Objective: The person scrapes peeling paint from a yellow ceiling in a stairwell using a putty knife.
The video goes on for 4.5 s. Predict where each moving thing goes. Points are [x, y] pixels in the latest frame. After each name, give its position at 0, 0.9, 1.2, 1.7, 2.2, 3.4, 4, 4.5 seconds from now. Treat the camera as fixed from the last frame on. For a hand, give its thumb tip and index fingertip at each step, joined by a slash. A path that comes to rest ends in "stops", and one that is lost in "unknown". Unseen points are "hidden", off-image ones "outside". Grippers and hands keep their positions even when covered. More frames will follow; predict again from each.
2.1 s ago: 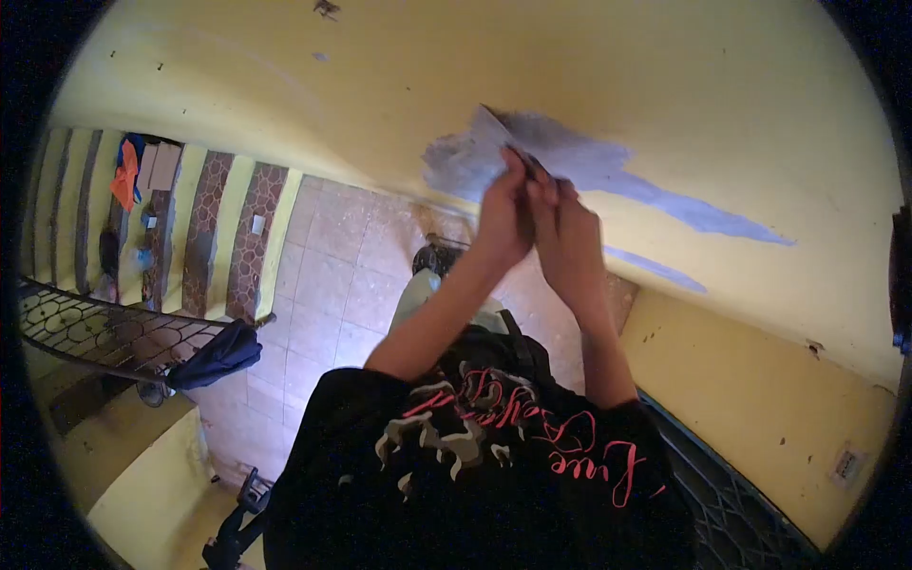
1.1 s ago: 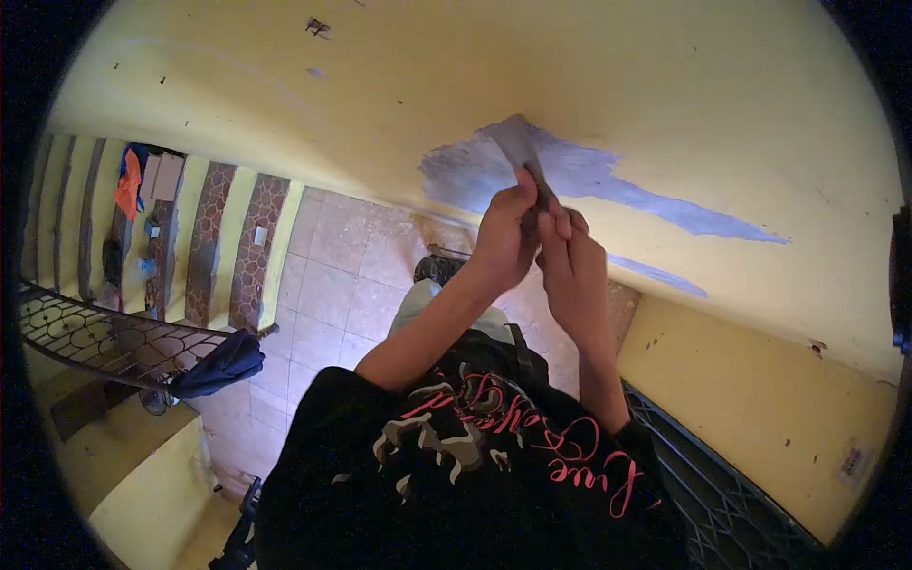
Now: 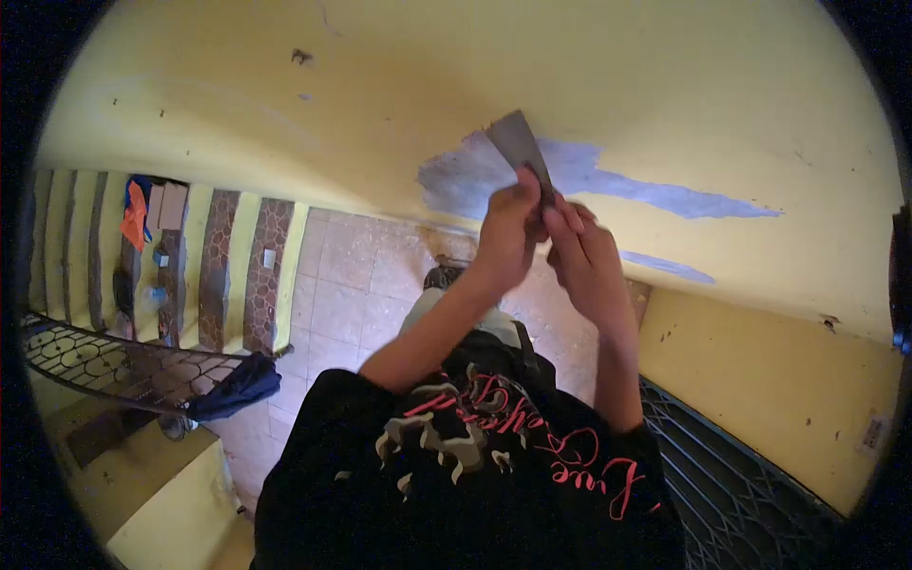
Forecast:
metal putty knife: [533, 164] [518, 173] [504, 165] [504, 166] [468, 148] [507, 181] [508, 193] [507, 183]
left hand: [518, 160]/[558, 202] [507, 182]/[535, 215] [500, 170]/[530, 205] [502, 177]/[537, 213] [451, 157]/[487, 184] [487, 179]/[516, 210] [492, 193]/[524, 232] [490, 178]/[522, 211]
right hand: [547, 203]/[539, 210] [531, 217]/[533, 224] [525, 202]/[527, 208] [530, 215]/[530, 222] [501, 191]/[511, 191] [512, 217]/[512, 221] [519, 249]/[509, 265] [514, 212]/[506, 216]

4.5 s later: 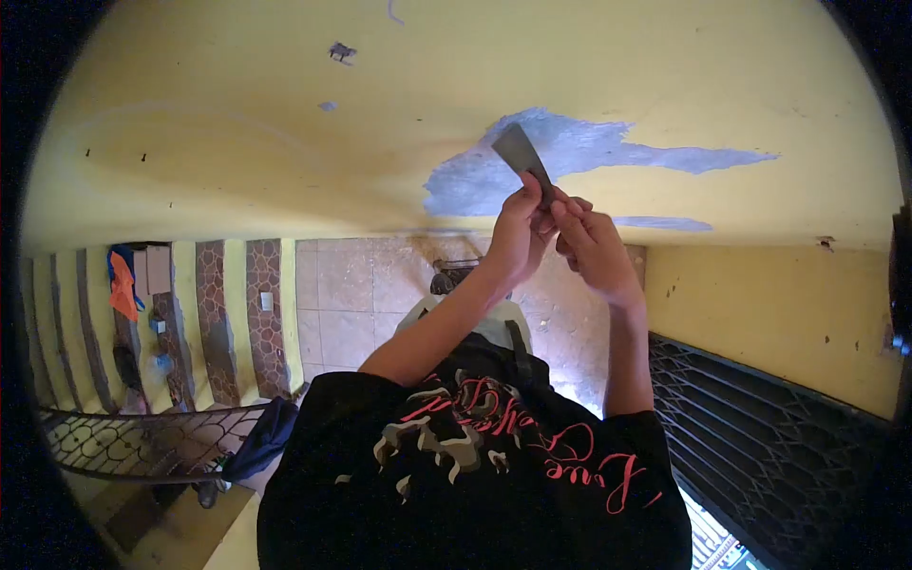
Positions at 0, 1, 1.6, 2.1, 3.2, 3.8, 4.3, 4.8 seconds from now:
metal putty knife: [533, 170] [520, 152] [531, 147] [538, 154] [516, 142] [488, 136] [509, 154] [523, 169]
left hand: [517, 168]/[553, 194] [521, 169]/[561, 194] [520, 150]/[553, 170] [532, 171]/[572, 187] [521, 162]/[562, 182] [488, 147]/[532, 161] [512, 165]/[547, 190] [507, 172]/[544, 192]
right hand: [548, 196]/[536, 202] [552, 185]/[537, 195] [562, 178]/[549, 186] [576, 201]/[558, 199] [572, 194]/[563, 195] [549, 183]/[546, 192] [554, 193]/[544, 192] [550, 201]/[553, 218]

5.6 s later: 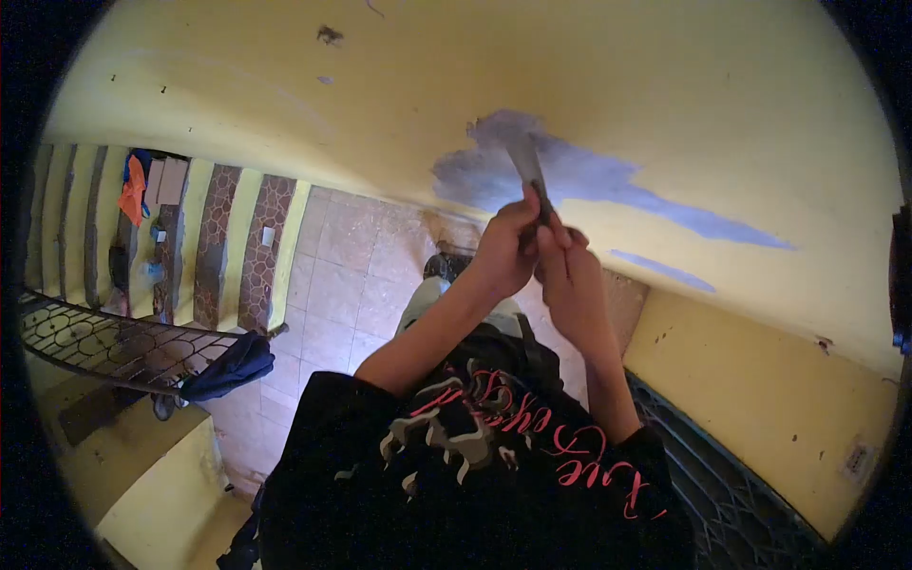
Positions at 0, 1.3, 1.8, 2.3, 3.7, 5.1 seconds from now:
metal putty knife: [533, 175] [536, 161] [532, 166] [483, 136] [501, 150] [477, 148]
left hand: [523, 186]/[550, 225] [513, 164]/[553, 202] [507, 169]/[548, 211] [480, 159]/[518, 191] [495, 161]/[523, 192] [474, 156]/[506, 186]
right hand: [548, 232]/[544, 257] [550, 211]/[543, 222] [547, 220]/[539, 237] [524, 210]/[532, 219] [522, 205]/[526, 221] [504, 202]/[517, 210]

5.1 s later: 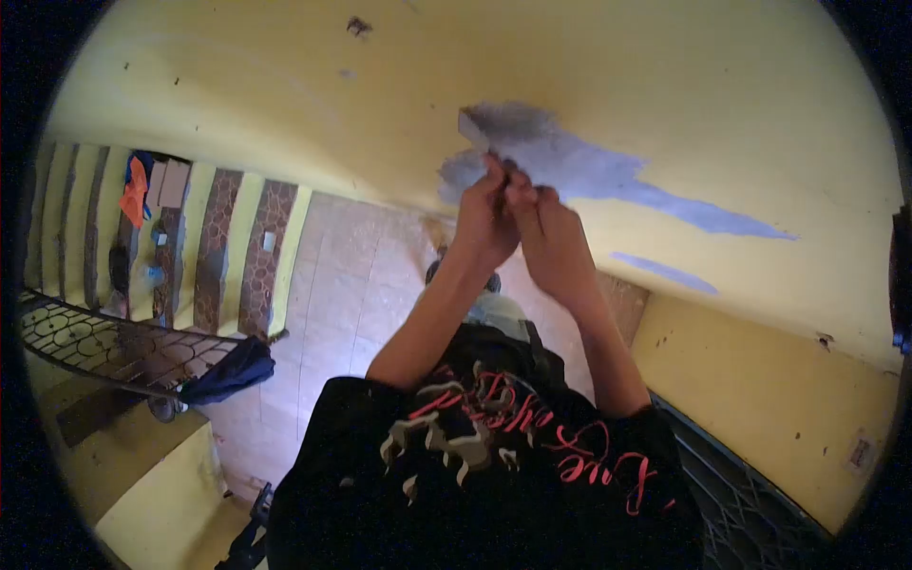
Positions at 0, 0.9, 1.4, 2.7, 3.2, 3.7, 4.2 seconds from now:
left hand: [486, 155]/[516, 184] [474, 148]/[508, 174] [499, 153]/[531, 183] [463, 130]/[498, 166] [492, 157]/[525, 186] [482, 153]/[512, 182] [483, 157]/[515, 187]
right hand: [516, 198]/[526, 208] [512, 174]/[515, 193] [526, 195]/[526, 221] [512, 185]/[509, 203] [524, 196]/[525, 215] [513, 192]/[513, 204] [515, 201]/[516, 207]

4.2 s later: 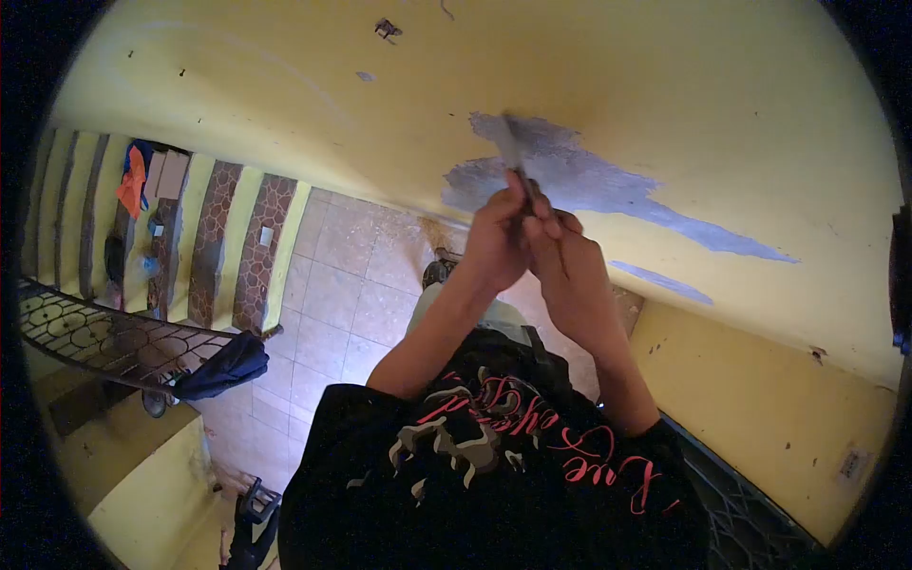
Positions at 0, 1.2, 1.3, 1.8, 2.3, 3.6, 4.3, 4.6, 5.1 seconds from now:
metal putty knife: [516, 164] [497, 144] [502, 145] [512, 141] [510, 141] [551, 199] [549, 204] [545, 197] [546, 192]
left hand: [497, 166]/[528, 198] [494, 151]/[525, 188] [495, 152]/[527, 194] [504, 147]/[545, 185] [489, 148]/[534, 188] [536, 198]/[573, 232] [534, 207]/[526, 188] [576, 243]/[532, 180] [569, 234]/[523, 176]
right hand: [529, 213]/[527, 218] [522, 198]/[526, 210] [524, 203]/[525, 218] [535, 195]/[533, 218] [527, 199]/[525, 219] [574, 259]/[558, 247] [574, 240]/[561, 222] [568, 251]/[557, 221] [570, 244]/[557, 211]

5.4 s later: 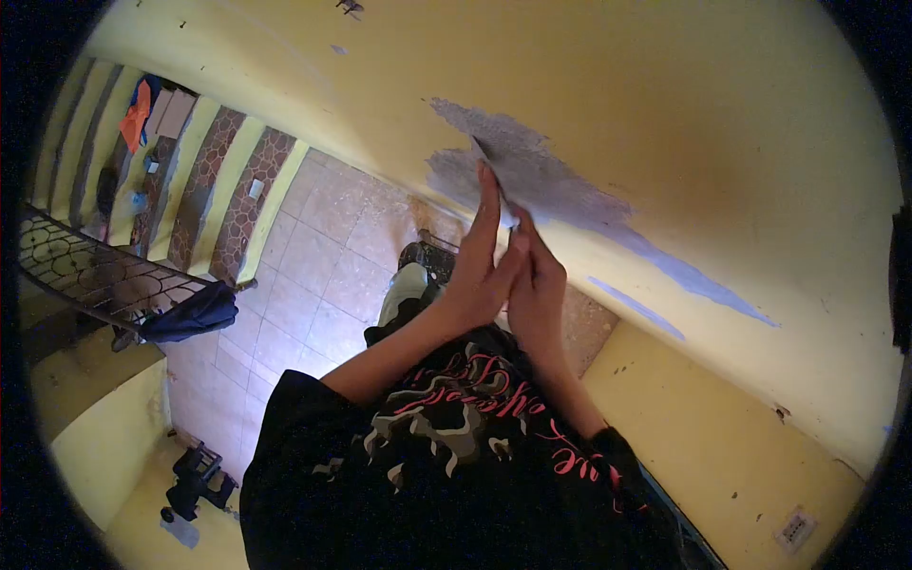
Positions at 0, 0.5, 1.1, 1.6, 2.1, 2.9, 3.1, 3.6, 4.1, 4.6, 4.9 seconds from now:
metal putty knife: [500, 191] [511, 200] [483, 183] [497, 185] [477, 175] [482, 183] [495, 190] [474, 182] [484, 194] [482, 192] [479, 184]
left hand: [524, 245]/[492, 182] [529, 252]/[487, 174] [517, 249]/[476, 165] [513, 255]/[477, 165] [503, 249]/[464, 155] [499, 265]/[466, 163] [517, 265]/[483, 177] [494, 244]/[456, 165] [494, 254]/[464, 172] [494, 253]/[464, 173] [489, 246]/[460, 165]
right hand: [524, 247]/[523, 213] [520, 243]/[516, 214] [504, 240]/[504, 207] [505, 245]/[508, 201] [496, 243]/[499, 195] [494, 257]/[495, 201] [512, 257]/[511, 213] [484, 239]/[489, 187] [485, 242]/[492, 196] stops

